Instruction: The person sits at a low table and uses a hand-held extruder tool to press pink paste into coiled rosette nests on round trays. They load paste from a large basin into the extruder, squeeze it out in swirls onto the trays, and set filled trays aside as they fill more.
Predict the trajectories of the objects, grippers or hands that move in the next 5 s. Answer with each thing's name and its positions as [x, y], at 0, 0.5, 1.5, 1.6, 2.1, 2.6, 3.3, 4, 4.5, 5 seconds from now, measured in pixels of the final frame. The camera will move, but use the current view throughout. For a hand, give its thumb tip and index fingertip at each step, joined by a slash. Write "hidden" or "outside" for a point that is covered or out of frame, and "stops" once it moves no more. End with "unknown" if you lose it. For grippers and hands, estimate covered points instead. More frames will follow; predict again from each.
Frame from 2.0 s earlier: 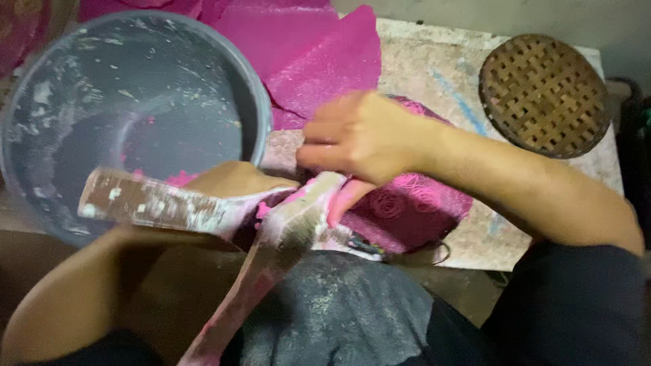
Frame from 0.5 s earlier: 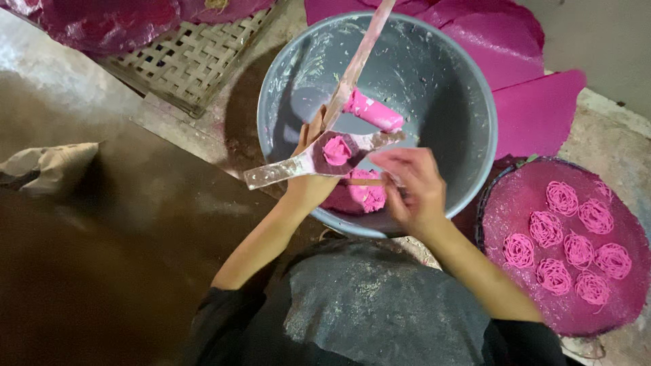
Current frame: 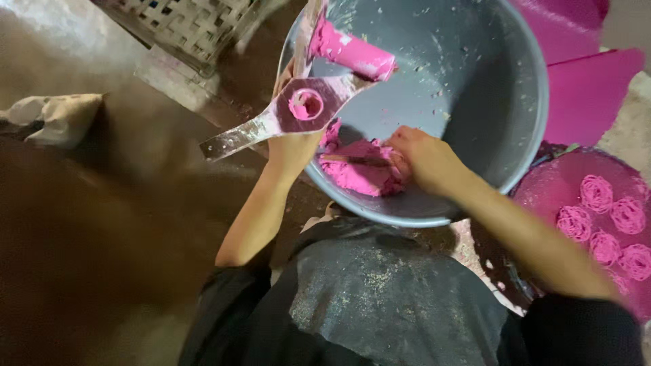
wooden-handled extruder barrel: [306, 106] [314, 122] [316, 124] [318, 122] [326, 111] [334, 105] [334, 73] [304, 80] [314, 82] [285, 52]
wooden-handled extruder plunger: [328, 43] [337, 58] [341, 62] [340, 59] [370, 55] [381, 72] [357, 7] [329, 26] [346, 18] outside
thin paste-covered spatula: [361, 160] [383, 133] hidden hidden [418, 142] [394, 111] [372, 102] [402, 88] [384, 104] [402, 114]
left hand: [337, 105]/[326, 91] [340, 116]/[320, 94] [345, 117]/[322, 84] [344, 115]/[322, 83] [346, 111]/[337, 66] [352, 122]/[352, 99] [341, 84]/[317, 28] [328, 89]/[311, 44] [324, 75]/[296, 17] [316, 71]/[306, 48]
right hand: [400, 160]/[390, 147] [409, 149]/[391, 135] [396, 192]/[392, 189] [391, 193]/[380, 186] [451, 147]/[428, 137] [445, 121]/[430, 107] [389, 129]/[385, 103] [443, 119]/[432, 88] [408, 127]/[400, 111] [443, 141]/[431, 119]

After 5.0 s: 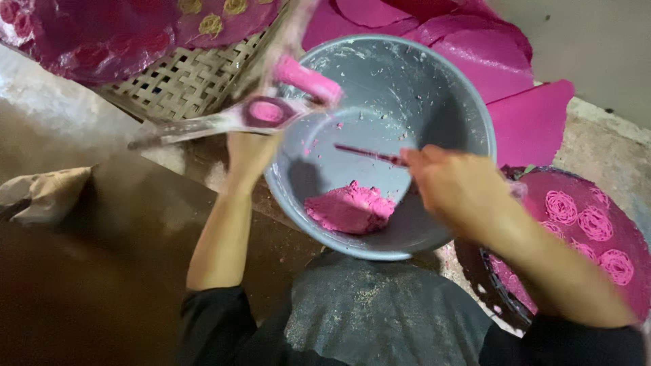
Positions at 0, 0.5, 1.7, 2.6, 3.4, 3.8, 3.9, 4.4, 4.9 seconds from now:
wooden-handled extruder barrel: [264, 114] [349, 187] [525, 216] [586, 256] [553, 246] [559, 246] [554, 238] [551, 232] [541, 221]
wooden-handled extruder plunger: [287, 71] [427, 151] [589, 271] outside [601, 235] [596, 233] [589, 227] [588, 222] [582, 223]
thin paste-covered spatula: [374, 156] hidden [339, 196] stops
left hand: [293, 127]/[283, 109] [363, 206]/[375, 176] [469, 251]/[474, 235] [487, 249]/[468, 214] [538, 164]/[563, 155] [522, 159]/[547, 158] [519, 152]/[542, 152] [526, 143]/[556, 153] [480, 233]/[482, 206]
right hand: [411, 175]/[397, 158] [454, 132]/[436, 73] [579, 348]/[531, 259] outside/[625, 296] [639, 272]/[584, 284] [633, 264]/[585, 275] [625, 261]/[577, 275] [616, 256]/[576, 267] [631, 256]/[574, 259]

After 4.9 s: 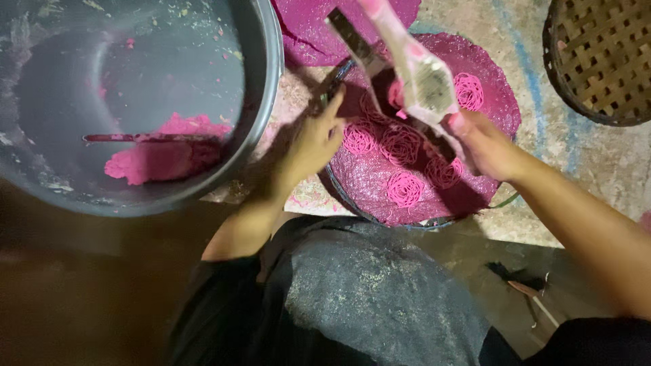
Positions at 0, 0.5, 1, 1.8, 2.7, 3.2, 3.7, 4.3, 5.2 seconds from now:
wooden-handled extruder barrel: [389, 100] [396, 186] [393, 174] [378, 149] [560, 191] [554, 198] stops
wooden-handled extruder plunger: [427, 89] [439, 169] [424, 161] [414, 143] [566, 174] [534, 186] [535, 192] stops
dark woven tray with green strings: [417, 132] [417, 132] [417, 132] [417, 132] [417, 132] [410, 137] [409, 140] [552, 52] [455, 13]
round dark pink mesh liner with rosettes: [423, 128] [423, 128] [423, 128] [423, 128] [423, 128] [423, 128] [412, 133] [596, 39] outside
left hand: [334, 131]/[337, 98] [306, 87]/[361, 78] [298, 89]/[330, 100] [321, 98]/[349, 103] [304, 129]/[301, 105] [311, 108]/[292, 81] [310, 145]/[316, 130] outside outside
right hand: [458, 118]/[427, 133] [472, 180]/[439, 207] [453, 173]/[452, 201] [446, 163]/[432, 157] [534, 198]/[564, 201] [517, 173]/[553, 163] [492, 104]/[501, 104] outside outside

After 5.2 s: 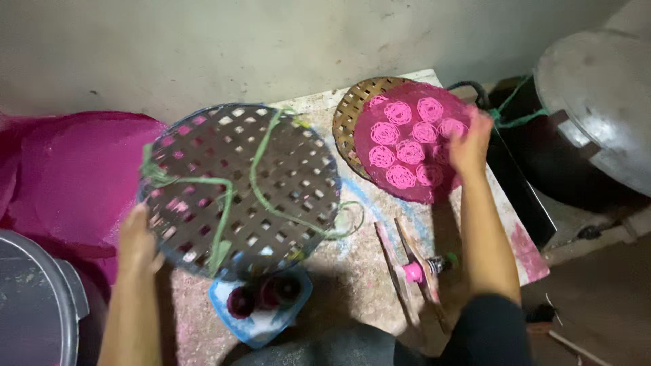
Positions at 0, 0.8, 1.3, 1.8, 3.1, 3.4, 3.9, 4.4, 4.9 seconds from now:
wooden-handled extruder barrel: [427, 267] [439, 259] [442, 269] [462, 285] [251, 330] [226, 322] [223, 323] [242, 286] [258, 266]
wooden-handled extruder plunger: [401, 274] [427, 251] [432, 262] [452, 280] [252, 310] [230, 305] [226, 305] [246, 278] [263, 258]
dark woven tray with green strings: [240, 190] [278, 264] stops
round bright pink mesh liner: [127, 193] [127, 193] [157, 206] [247, 166] [275, 252] stops
left hand: [141, 205]/[160, 200] [194, 292]/[202, 287] [134, 204]/[109, 198] [210, 135]/[205, 137] [147, 261]/[183, 254] [135, 261]/[163, 264] [135, 259]/[164, 262] [187, 236]/[224, 236] [190, 298]/[205, 264]
right hand: [449, 126]/[466, 106] [426, 282]/[447, 274] [423, 291]/[433, 285] [436, 309]/[447, 298] [318, 289]/[330, 323] [278, 300]/[306, 317] [270, 300]/[295, 312] [288, 273]/[307, 282] [301, 258]/[318, 272]

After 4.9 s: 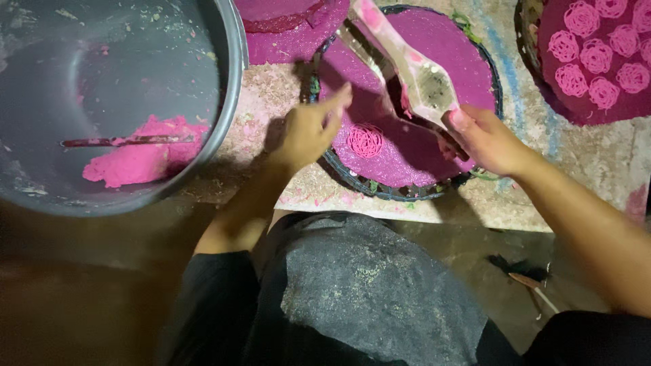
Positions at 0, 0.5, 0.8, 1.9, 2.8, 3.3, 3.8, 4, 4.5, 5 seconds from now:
wooden-handled extruder barrel: [399, 102] [356, 84] [373, 80] [383, 33] outside [70, 121] [35, 142] [9, 149] outside [28, 113]
wooden-handled extruder plunger: [427, 89] [379, 72] [395, 61] [406, 25] [134, 154] [75, 35] [41, 49] [11, 64] outside outside
thin paste-covered spatula: [129, 140] [129, 140] [129, 140] [129, 140] [129, 140] [136, 128] [143, 115] [146, 109] [78, 65] [23, 69]
left hand: [333, 101]/[344, 76] outside/[296, 17] outside/[310, 15] [327, 74]/[326, 53] outside/[35, 132] [106, 137]/[121, 139] [72, 157]/[67, 131] [57, 158]/[46, 131] [9, 132]/outside [60, 110]/outside
right hand: [449, 112]/[442, 137] [404, 84]/[405, 111] [417, 76]/[424, 102] [420, 51]/[410, 61] [167, 147]/[170, 122] [195, 114]/[183, 96] [191, 150]/[186, 138] [213, 112]/[214, 111] [178, 95]/[176, 93] [135, 104]/[99, 66]

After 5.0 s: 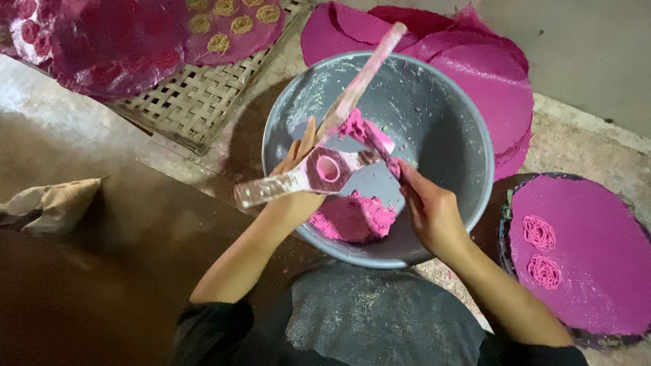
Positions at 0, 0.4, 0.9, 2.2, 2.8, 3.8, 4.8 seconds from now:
wooden-handled extruder barrel: [327, 170] [320, 165] [267, 176] [297, 183] [298, 188] [333, 183] [324, 176]
wooden-handled extruder plunger: [348, 117] [339, 107] [322, 119] [302, 117] [306, 122] [373, 144] [369, 139]
thin paste-covered spatula: [384, 153] [376, 136] [392, 178] [392, 196] hidden [387, 167] [355, 165]
left hand: [337, 173]/[326, 129] [341, 184]/[307, 122] [286, 197]/[301, 160] [324, 187]/[309, 171] [322, 190]/[306, 175] [345, 189]/[338, 143] [336, 185]/[336, 145]
right hand: [404, 189]/[400, 159] [425, 175]/[401, 144] [451, 198]/[425, 180] [420, 202]/[397, 196] [386, 243]/[386, 242] [416, 175]/[405, 168] [403, 175]/[399, 166]

